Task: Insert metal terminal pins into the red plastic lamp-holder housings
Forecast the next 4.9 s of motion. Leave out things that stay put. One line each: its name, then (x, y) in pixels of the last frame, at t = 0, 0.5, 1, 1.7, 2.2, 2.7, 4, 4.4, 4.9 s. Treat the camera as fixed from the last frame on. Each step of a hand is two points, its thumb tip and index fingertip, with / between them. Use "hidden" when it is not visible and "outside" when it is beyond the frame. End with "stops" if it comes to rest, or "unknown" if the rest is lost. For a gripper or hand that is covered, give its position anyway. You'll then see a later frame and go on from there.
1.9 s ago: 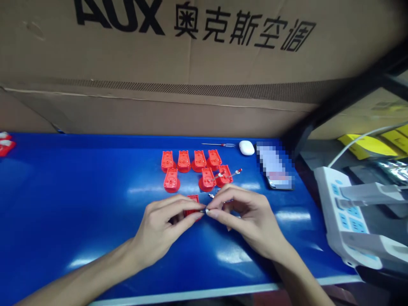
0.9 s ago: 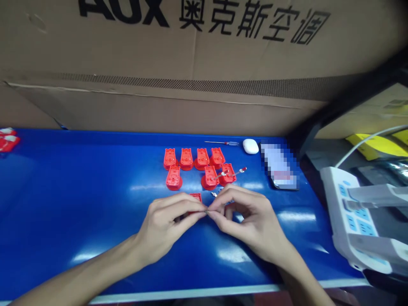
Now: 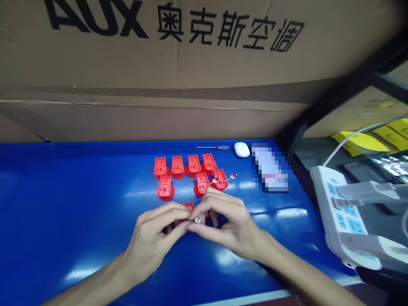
left hand: (192, 224)/(197, 221) (191, 222)/(195, 223) (191, 223)/(198, 222) (190, 224)/(196, 225) (191, 225)/(196, 223) (190, 224)/(195, 223) (190, 223)/(193, 201) stops
right hand: (191, 230)/(193, 223) (196, 228)/(197, 224) (201, 229)/(191, 225) (200, 233)/(192, 227) (198, 235)/(192, 225) (197, 232)/(195, 225) (229, 204)/(229, 197) (228, 202)/(230, 201) (230, 202)/(233, 197)

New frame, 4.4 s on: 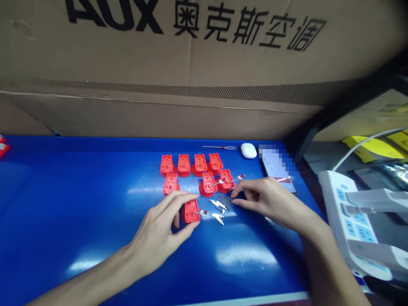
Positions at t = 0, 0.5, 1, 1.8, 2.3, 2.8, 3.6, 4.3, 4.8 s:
left hand: (194, 219)/(198, 199) (194, 219)/(198, 199) (194, 221)/(199, 200) (194, 223)/(200, 200) (198, 227)/(195, 198) (198, 226)/(194, 199) (199, 227)/(197, 201) (192, 226)/(197, 202) (193, 220)/(200, 196)
right hand: (233, 201)/(234, 200) (235, 202)/(238, 196) (238, 198)/(240, 197) (243, 229)/(247, 226) (225, 252)/(221, 240) (212, 261)/(204, 251) (214, 218)/(201, 214) (205, 231)/(197, 222) (208, 235)/(198, 229)

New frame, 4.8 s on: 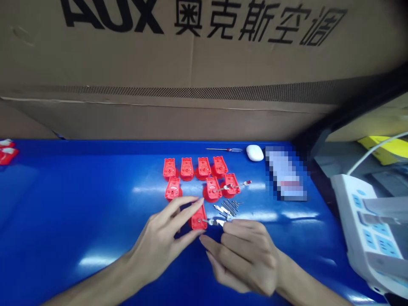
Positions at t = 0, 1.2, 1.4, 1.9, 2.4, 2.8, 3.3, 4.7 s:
red plastic lamp-holder housing: (198, 218) (197, 194) (197, 191) stops
red plastic lamp-holder housing: (173, 188) (173, 188) (173, 188) (173, 189) (172, 197) (189, 222) (190, 230) (192, 228)
small white and metal terminal: (212, 222) (206, 192) stops
left hand: (196, 227)/(203, 203) (187, 210)/(198, 196) (187, 209)/(197, 195) (173, 196)/(175, 188) (177, 206)/(174, 203) (190, 226)/(187, 232) (197, 239)/(199, 217) (192, 239)/(204, 214)
right hand: (212, 245)/(202, 239) (212, 223)/(196, 215) (213, 225)/(198, 216) (219, 229)/(205, 220) (254, 205)/(243, 201) (262, 199)/(256, 201) (237, 218)/(241, 213) (238, 220)/(240, 223)

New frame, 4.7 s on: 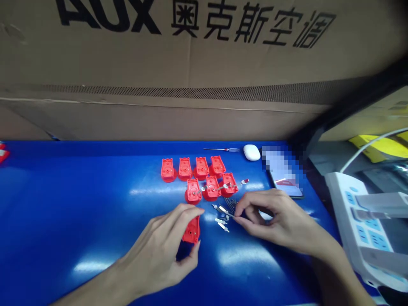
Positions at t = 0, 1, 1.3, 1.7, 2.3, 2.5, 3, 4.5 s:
thin metal pin: (230, 215) (203, 238) (206, 240) (205, 230) (203, 232) (204, 232) (208, 232) (202, 233)
right hand: (236, 220)/(239, 223) (213, 236)/(210, 236) (211, 239)/(217, 239) (212, 237)/(210, 235) (211, 239)/(207, 236) (209, 239)/(210, 237) (207, 244)/(210, 238) (261, 197)/(271, 210)

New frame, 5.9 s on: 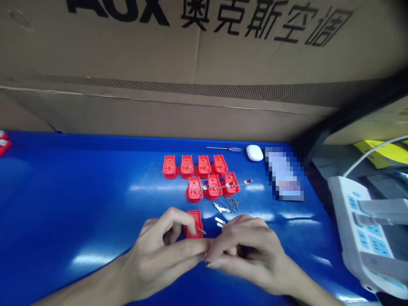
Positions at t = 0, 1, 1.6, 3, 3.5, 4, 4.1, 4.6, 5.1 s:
small white and metal terminal: (208, 262) (218, 238) (210, 232) hidden (209, 236) (209, 241) (209, 240) (207, 240) (211, 235)
left hand: (198, 247)/(211, 242) (198, 239)/(204, 227) (195, 236)/(208, 234) (198, 237)/(208, 234) (201, 238)/(208, 235) (200, 238)/(207, 237) (200, 237)/(207, 238) (200, 236)/(207, 238) (202, 236)/(208, 235)
right hand: (210, 269)/(207, 265) (217, 249)/(220, 244) (217, 239)/(216, 237) (216, 246)/(205, 240) (216, 244)/(211, 238) (217, 244)/(211, 246) (217, 245)/(210, 245) (215, 247)/(211, 246) (215, 242)/(210, 237)

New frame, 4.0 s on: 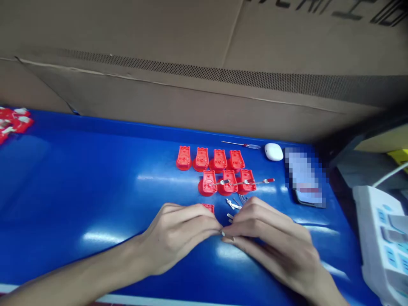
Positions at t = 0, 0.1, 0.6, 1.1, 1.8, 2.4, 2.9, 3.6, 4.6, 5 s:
red plastic lamp-holder housing: (207, 214) (207, 214) (207, 214) (208, 214) (206, 214) (206, 215) (207, 223) (205, 228) (204, 218) (207, 223)
small white and metal terminal: (224, 235) (224, 234) (222, 234) (226, 229) (225, 230) (224, 232) (225, 230) (240, 220) (240, 230) (222, 243)
thin metal pin: hidden hidden hidden hidden hidden hidden (217, 225) (225, 223) (223, 222) (217, 231)
left hand: (214, 230)/(221, 231) (214, 230)/(221, 232) (214, 229)/(222, 232) (215, 229)/(222, 228) (214, 229)/(220, 232) (213, 228)/(221, 232) (215, 238)/(222, 209) (209, 228)/(223, 204) (207, 225)/(215, 211) (210, 231)/(216, 215)
right hand: (232, 239)/(227, 240) (232, 240)/(226, 239) (230, 242)/(226, 240) (230, 237)/(225, 231) (233, 237)/(225, 232) (236, 237)/(224, 234) (231, 239)/(225, 233) (239, 230)/(231, 221) (254, 220)/(240, 213) (261, 205)/(249, 203)

